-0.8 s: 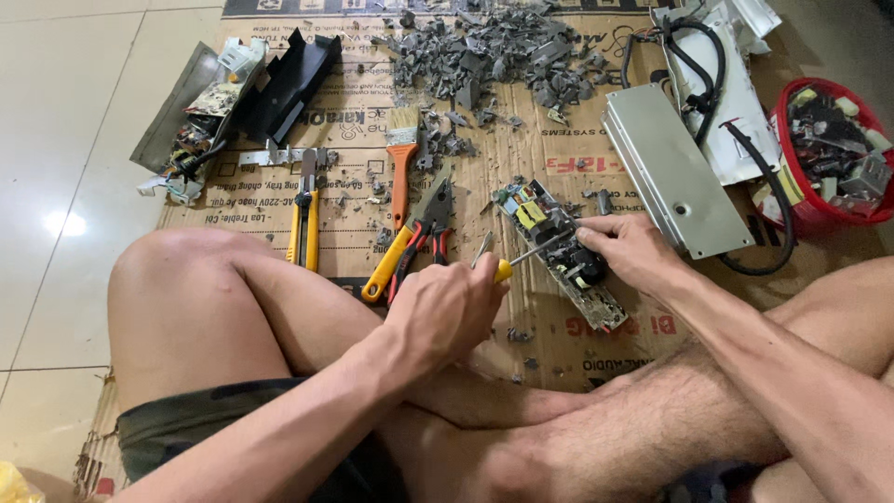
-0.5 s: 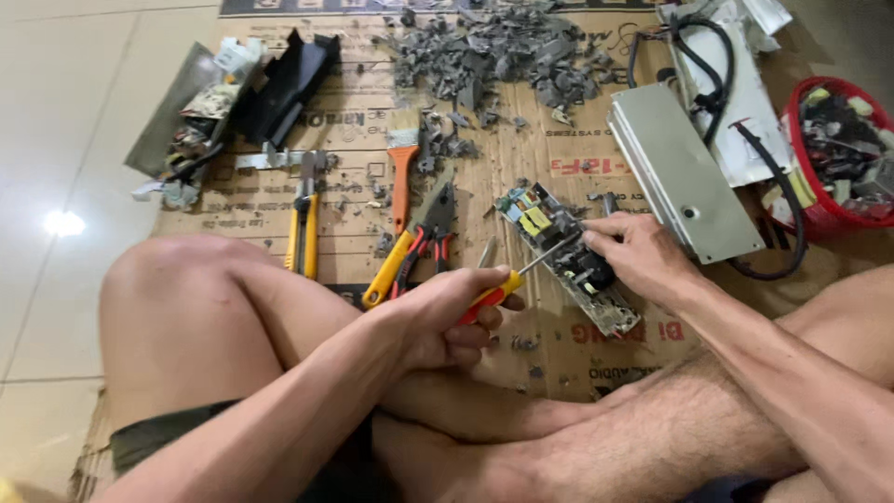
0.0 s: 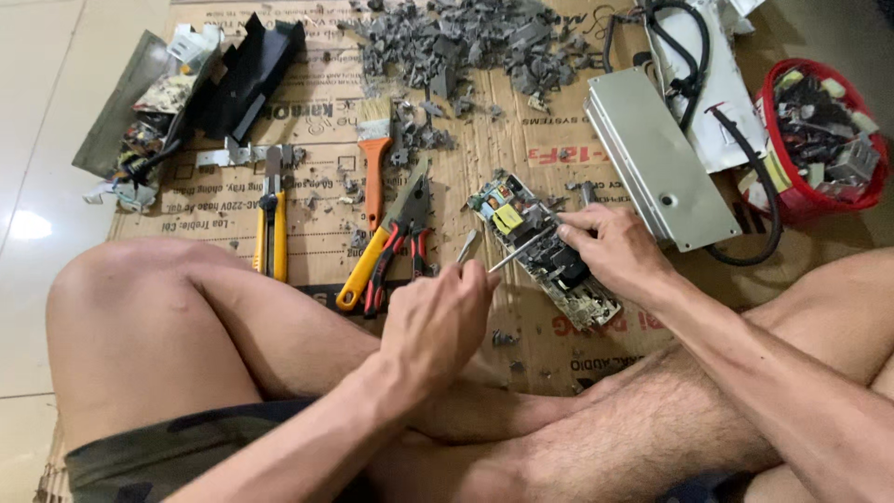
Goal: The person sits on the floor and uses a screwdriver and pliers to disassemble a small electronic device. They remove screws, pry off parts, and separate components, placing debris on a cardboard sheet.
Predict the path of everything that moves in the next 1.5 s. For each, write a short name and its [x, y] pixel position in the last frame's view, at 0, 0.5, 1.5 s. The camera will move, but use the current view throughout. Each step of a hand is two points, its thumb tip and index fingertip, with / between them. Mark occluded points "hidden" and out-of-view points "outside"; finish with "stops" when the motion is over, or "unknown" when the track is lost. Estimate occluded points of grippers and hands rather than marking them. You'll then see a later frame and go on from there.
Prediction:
left hand: [490, 285]/[470, 290] [497, 298]/[469, 285] [499, 288]/[483, 303]

